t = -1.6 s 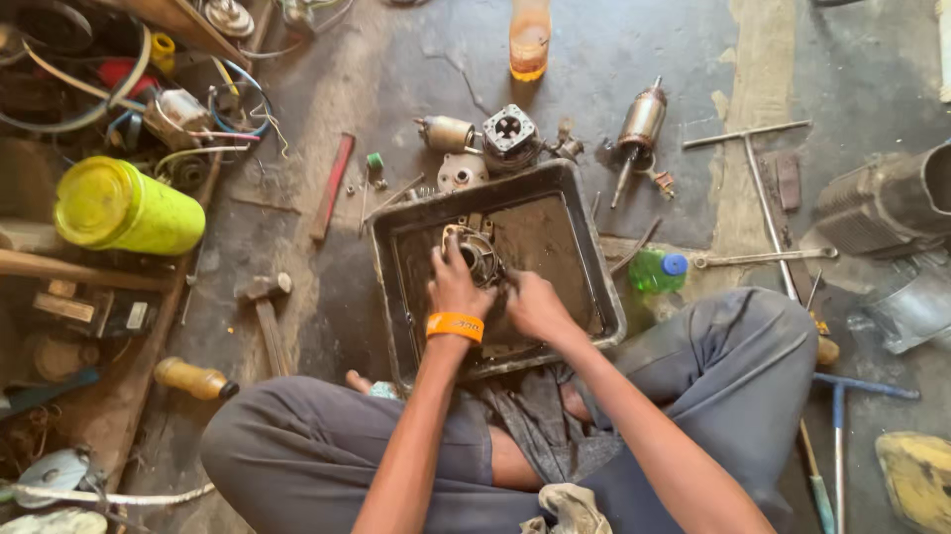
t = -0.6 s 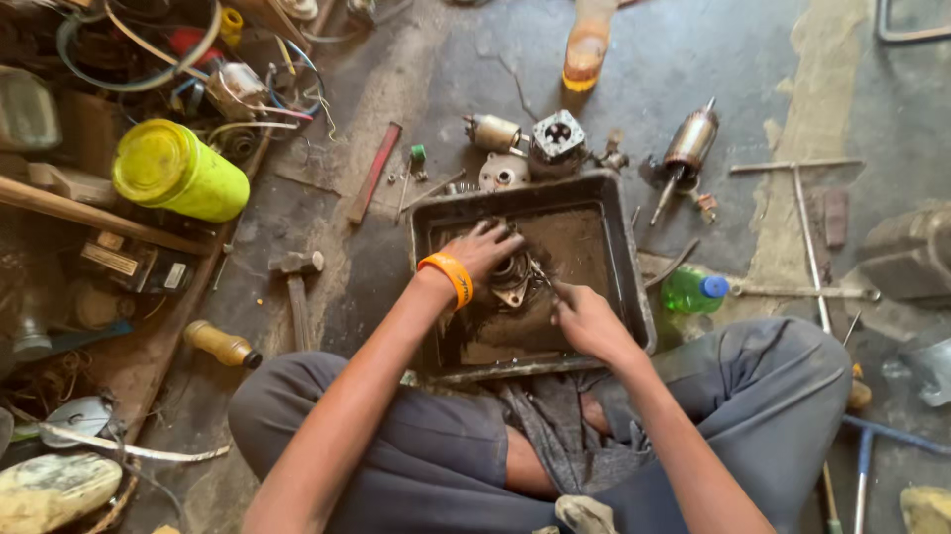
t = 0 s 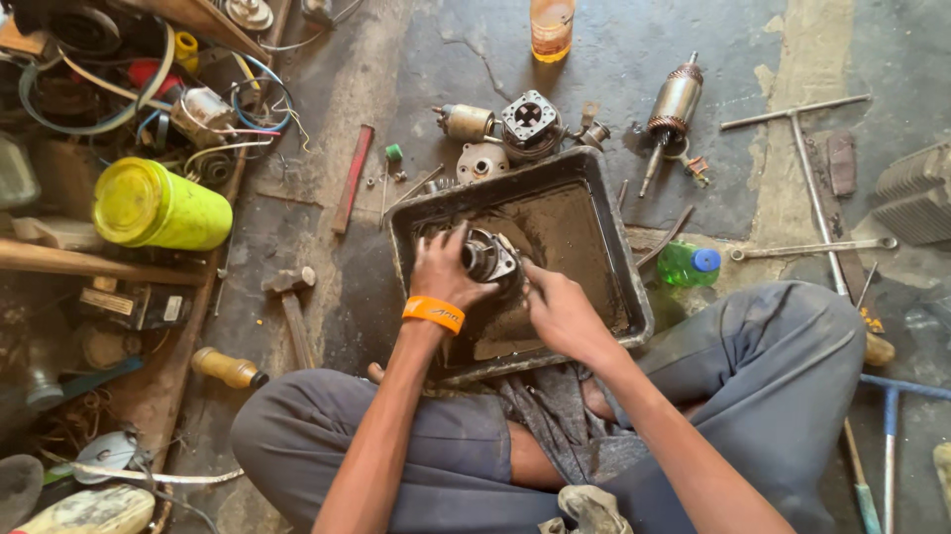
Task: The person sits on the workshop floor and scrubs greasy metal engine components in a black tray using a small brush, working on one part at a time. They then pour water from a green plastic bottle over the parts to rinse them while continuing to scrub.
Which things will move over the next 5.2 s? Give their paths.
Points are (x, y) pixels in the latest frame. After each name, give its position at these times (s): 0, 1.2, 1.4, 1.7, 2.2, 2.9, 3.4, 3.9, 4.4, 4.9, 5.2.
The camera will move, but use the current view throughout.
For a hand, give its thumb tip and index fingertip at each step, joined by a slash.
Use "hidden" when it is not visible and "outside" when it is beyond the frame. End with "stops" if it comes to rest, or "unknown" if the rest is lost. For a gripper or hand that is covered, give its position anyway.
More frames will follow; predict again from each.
metal starter motor housing: (487, 257) (435, 238) (440, 237) (441, 236) (455, 235) (504, 231) (485, 229) (474, 229) (476, 228) (478, 228) (484, 227)
small scrubbing brush: (514, 255) (488, 254) (488, 266) (491, 267) (505, 239) (556, 263) (521, 249) (517, 242) (506, 244) (499, 247) (511, 233)
left hand: (494, 289)/(460, 220) (467, 254)/(426, 221) (466, 252)/(428, 222) (467, 248)/(427, 218) (480, 245)/(432, 216) (524, 228)/(476, 204) (497, 225)/(456, 209) (481, 218)/(449, 213) (477, 212)/(454, 216) (467, 209)/(446, 227) (486, 208)/(453, 209)
right hand: (534, 289)/(526, 268) (507, 297)/(501, 258) (505, 295)/(498, 257) (505, 300)/(497, 260) (523, 275)/(514, 248) (577, 299)/(570, 282) (530, 270)/(525, 252) (523, 272)/(520, 257) (517, 278)/(517, 252) (510, 294)/(511, 259) (514, 274)/(520, 242)

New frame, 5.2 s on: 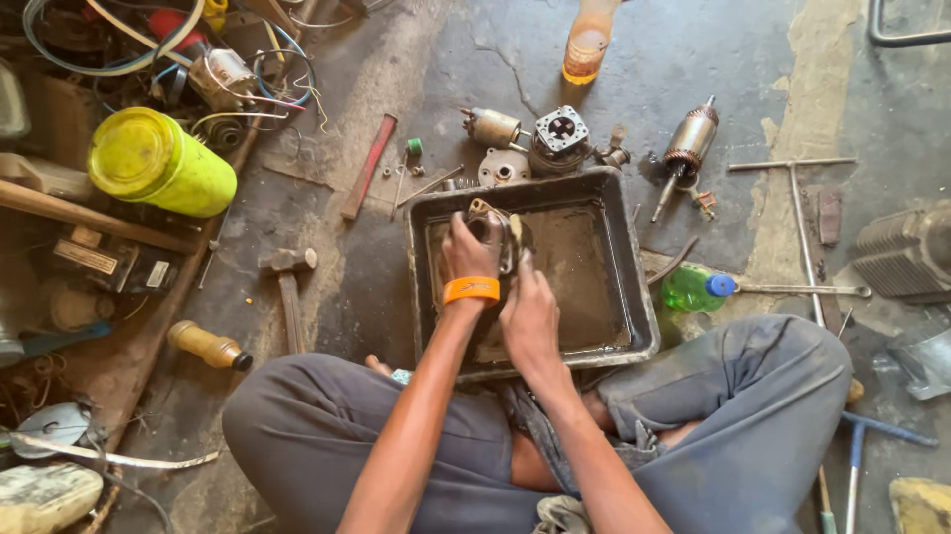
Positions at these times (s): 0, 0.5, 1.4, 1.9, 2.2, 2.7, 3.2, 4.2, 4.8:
metal starter motor housing: (489, 233) (493, 233) (514, 241) (537, 224) (538, 222) (534, 221) (538, 224) (514, 237) (509, 238)
small scrubbing brush: (519, 242) (526, 259) (540, 288) (565, 258) (559, 248) (567, 265) (581, 240) (532, 239) (530, 246)
left hand: (496, 214)/(458, 212) (494, 211)/(459, 206) (490, 199)/(480, 220) (517, 188)/(497, 202) (519, 181)/(500, 203) (514, 179)/(489, 196) (549, 207)/(518, 187) (525, 273)/(493, 203) (521, 270)/(487, 205)
right hand: (517, 282)/(525, 252) (525, 288)/(530, 263) (562, 322)/(556, 291) (594, 289)/(582, 265) (576, 273)/(558, 250) (572, 281)/(562, 257) (600, 272)/(598, 253) (556, 261)/(545, 235) (544, 272)/(537, 253)

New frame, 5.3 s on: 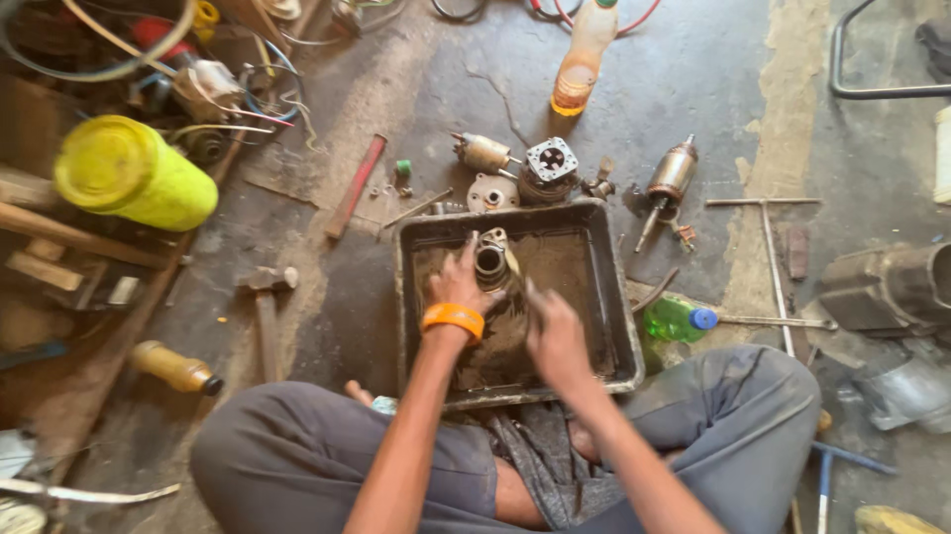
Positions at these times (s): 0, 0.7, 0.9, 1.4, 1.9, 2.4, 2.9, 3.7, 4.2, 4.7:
small scrubbing brush: (520, 277) (529, 266) (534, 290) (524, 250) (526, 286) (515, 260) (519, 269) (533, 286) (518, 271) (522, 288)
left hand: (502, 292)/(471, 231) (504, 301)/(476, 235) (506, 296)/(479, 233) (513, 296)/(479, 232) (508, 296)/(472, 229) (502, 296)/(465, 233) (501, 298)/(452, 226) (495, 302)/(470, 224) stops
right hand: (534, 303)/(527, 276) (537, 291)/(527, 261) (558, 325)/(545, 304) (541, 284)/(534, 258) (536, 307)/(529, 278) (530, 313)/(525, 270) (535, 324)/(530, 279) (554, 314)/(544, 292) (521, 296)/(522, 269) (534, 323)/(529, 297)

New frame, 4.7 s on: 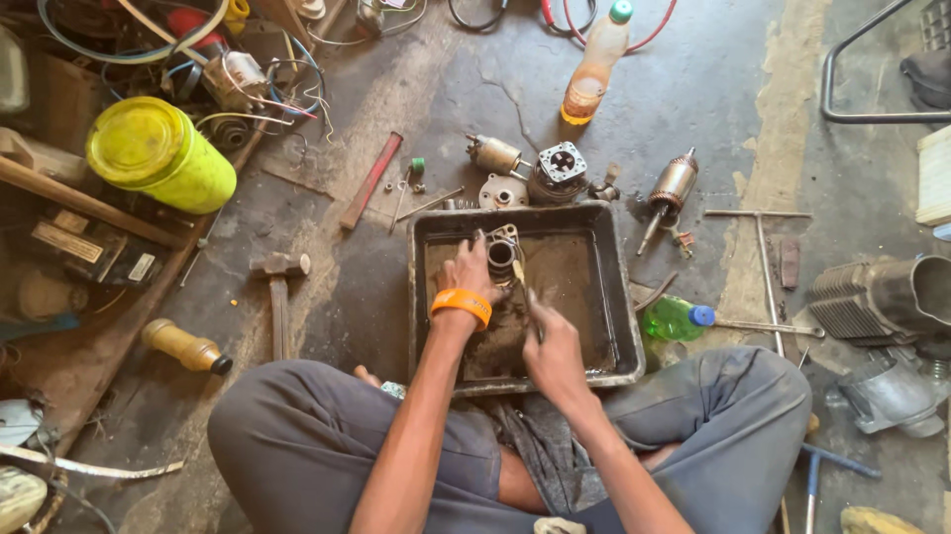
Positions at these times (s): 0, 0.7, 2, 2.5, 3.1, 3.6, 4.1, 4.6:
metal starter motor housing: (502, 255) (506, 264) (494, 281) (495, 275) (507, 272) (509, 277) (500, 277) (497, 277)
small scrubbing brush: (525, 288) (532, 262) (523, 292) (524, 293) (526, 272) (563, 292) (535, 290) (520, 269)
left hand: (499, 291)/(475, 232) (521, 285)/(498, 223) (493, 307)/(487, 239) (490, 298)/(483, 239) (496, 308)/(500, 243) (502, 311)/(519, 246) (522, 312)/(489, 246) (514, 318)/(487, 241)
right hand: (536, 323)/(531, 297) (547, 309)/(546, 268) (534, 318)/(524, 286) (542, 329)/(533, 302) (549, 284)/(553, 287) (588, 311)/(575, 296) (553, 310)/(549, 288) (528, 287)/(521, 262)

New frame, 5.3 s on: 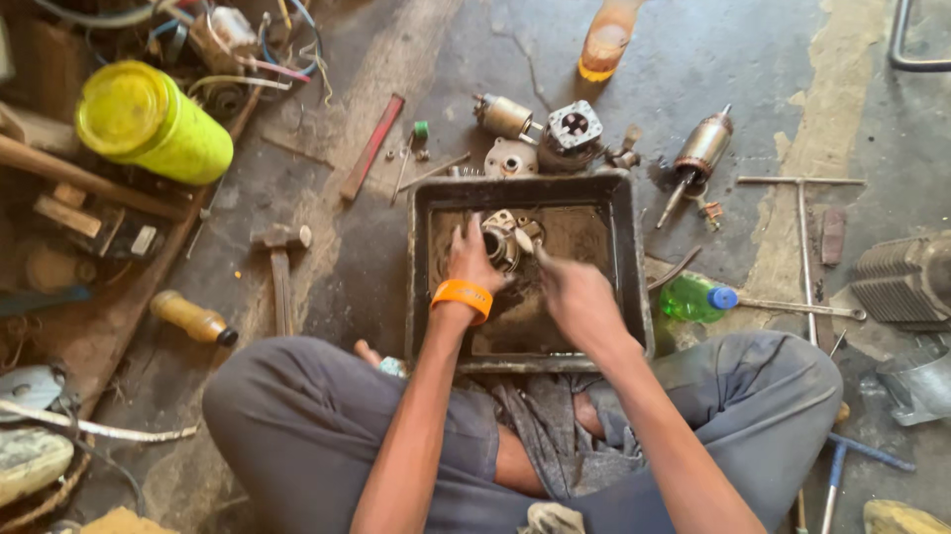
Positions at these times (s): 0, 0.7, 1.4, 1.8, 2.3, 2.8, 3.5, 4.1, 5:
metal starter motor housing: (505, 239) (523, 234) (531, 242) (529, 231) (527, 226) (530, 231) (530, 230) (519, 253) (538, 235)
small scrubbing brush: (532, 251) (541, 249) (559, 302) (559, 280) (529, 213) (555, 249) (567, 260) (565, 303) (515, 242)
left hand: (513, 277)/(471, 209) (523, 275)/(497, 208) (526, 279)/(497, 199) (521, 261)/(497, 193) (528, 260)/(499, 197) (534, 260)/(497, 198) (526, 259)/(503, 194) (500, 298)/(489, 217) (534, 275)/(490, 222)
right hand: (550, 279)/(541, 254) (557, 268)/(544, 255) (579, 328)/(565, 304) (578, 311)/(567, 295) (560, 246)/(547, 218) (566, 262)/(556, 238) (580, 280)/(572, 251) (586, 331)/(579, 310) (543, 283)/(531, 255)

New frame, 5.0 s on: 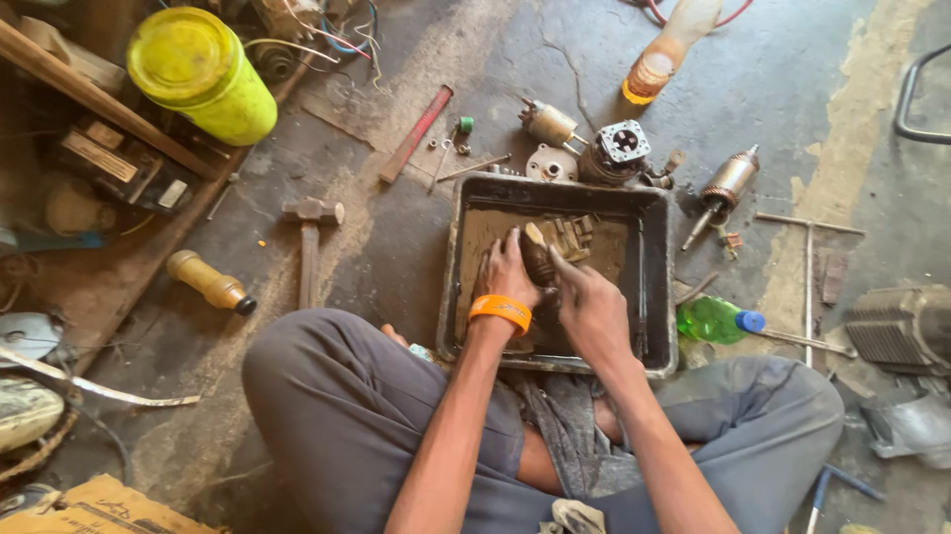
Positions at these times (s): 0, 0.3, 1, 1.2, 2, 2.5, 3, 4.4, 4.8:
metal starter motor housing: (556, 243) (551, 248) (551, 248) (532, 250) (522, 253) (524, 250) (524, 248) (537, 254) (540, 259)
small scrubbing brush: (542, 246) (582, 265) (585, 289) (588, 319) (566, 296) (559, 288) (565, 270) (577, 288) (558, 245)
left hand: (547, 282)/(511, 225) (549, 294)/(506, 221) (572, 272)/(508, 231) (555, 269)/(494, 239) (545, 252)/(505, 222) (546, 245)/(513, 226) (546, 239)/(515, 233) (513, 216)/(501, 233) (513, 216)/(507, 238)
right hand: (565, 290)/(556, 261) (589, 312)/(580, 284) (594, 304)/(590, 282) (609, 340)/(598, 316) (566, 318)/(569, 290) (556, 327)/(559, 303) (564, 310)/(566, 287) (593, 338)/(584, 290) (592, 291)/(572, 254)

